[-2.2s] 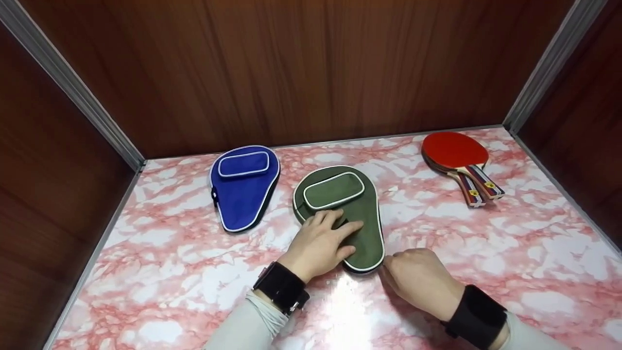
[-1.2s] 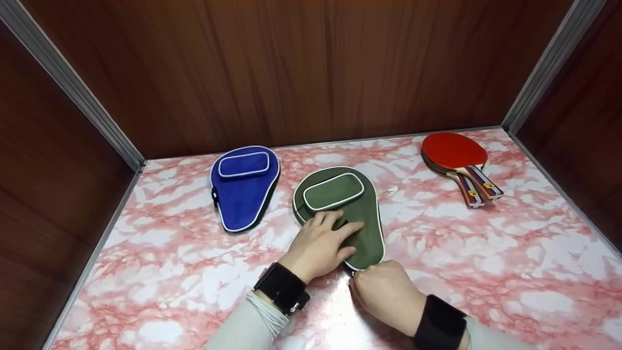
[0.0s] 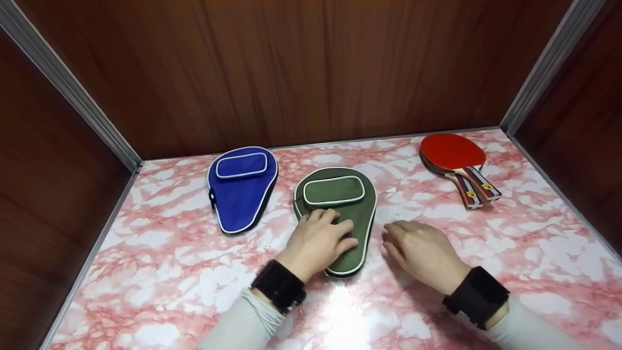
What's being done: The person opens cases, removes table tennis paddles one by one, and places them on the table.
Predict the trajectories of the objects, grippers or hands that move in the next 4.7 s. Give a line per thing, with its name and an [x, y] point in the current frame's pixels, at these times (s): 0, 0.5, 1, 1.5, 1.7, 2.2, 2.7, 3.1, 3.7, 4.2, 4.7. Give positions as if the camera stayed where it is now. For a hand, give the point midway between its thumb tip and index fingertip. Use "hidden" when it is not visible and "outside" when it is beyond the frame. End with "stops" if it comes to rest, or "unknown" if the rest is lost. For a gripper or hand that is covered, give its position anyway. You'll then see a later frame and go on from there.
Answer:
green paddle case: [336, 214] [333, 213] [333, 212] [331, 210] [327, 208] [314, 219] [305, 225] stops
red paddle with orange handle: hidden hidden hidden [349, 208] [349, 208] [349, 208] [349, 208] [349, 208] [315, 205] [318, 208] [325, 205]
left hand: [358, 231] [352, 219] [349, 220] [345, 223] [335, 221] [307, 232] [283, 248] [285, 249] stops
right hand: [389, 234] [384, 229] [373, 232] [372, 230] [371, 227] [370, 227] [369, 225] [370, 221] [343, 234] [352, 238] [364, 229]

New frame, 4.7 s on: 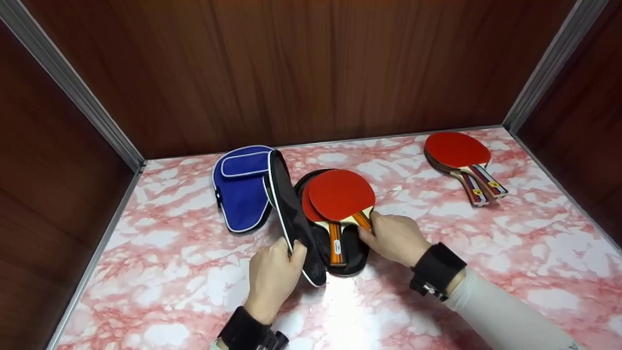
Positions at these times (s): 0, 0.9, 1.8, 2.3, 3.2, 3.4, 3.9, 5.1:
red paddle with orange handle: [346, 201] [386, 165] [389, 164] [389, 164] [388, 164] [388, 165] [387, 166] [382, 168]
red paddle with orange handle: [326, 218] [326, 218] [326, 218] [326, 218] [326, 218] [326, 218] [326, 218] [331, 203]
right hand: [372, 227] [404, 194] [404, 190] [403, 191] [402, 193] [402, 194] [394, 192] [341, 244]

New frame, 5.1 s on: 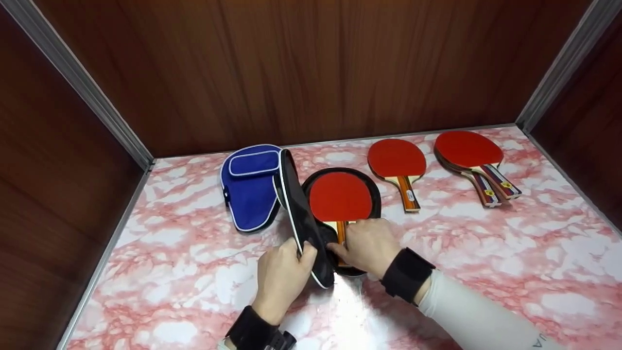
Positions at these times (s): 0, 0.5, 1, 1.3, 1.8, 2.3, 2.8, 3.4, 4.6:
red paddle with orange handle: [341, 206] [342, 206] [346, 205] [352, 201] [380, 172] [410, 158] [407, 159] stops
right hand: [349, 244] [354, 241] [367, 236] [380, 229] [405, 200] [430, 187] stops

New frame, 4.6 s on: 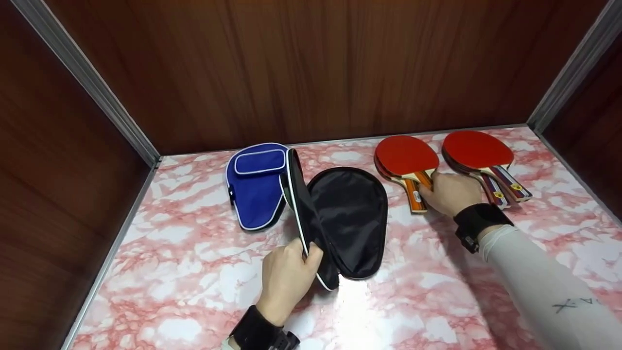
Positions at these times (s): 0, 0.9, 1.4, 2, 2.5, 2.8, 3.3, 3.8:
green paddle case: [328, 219] [348, 213] [350, 213] [350, 218] [351, 220] [350, 220] [344, 199] [341, 183]
left hand: [312, 252] [353, 236] [368, 233] [374, 241] [375, 272] [369, 268] [367, 242] [364, 224]
right hand: [433, 187] [436, 181] [423, 192] [410, 200] stops

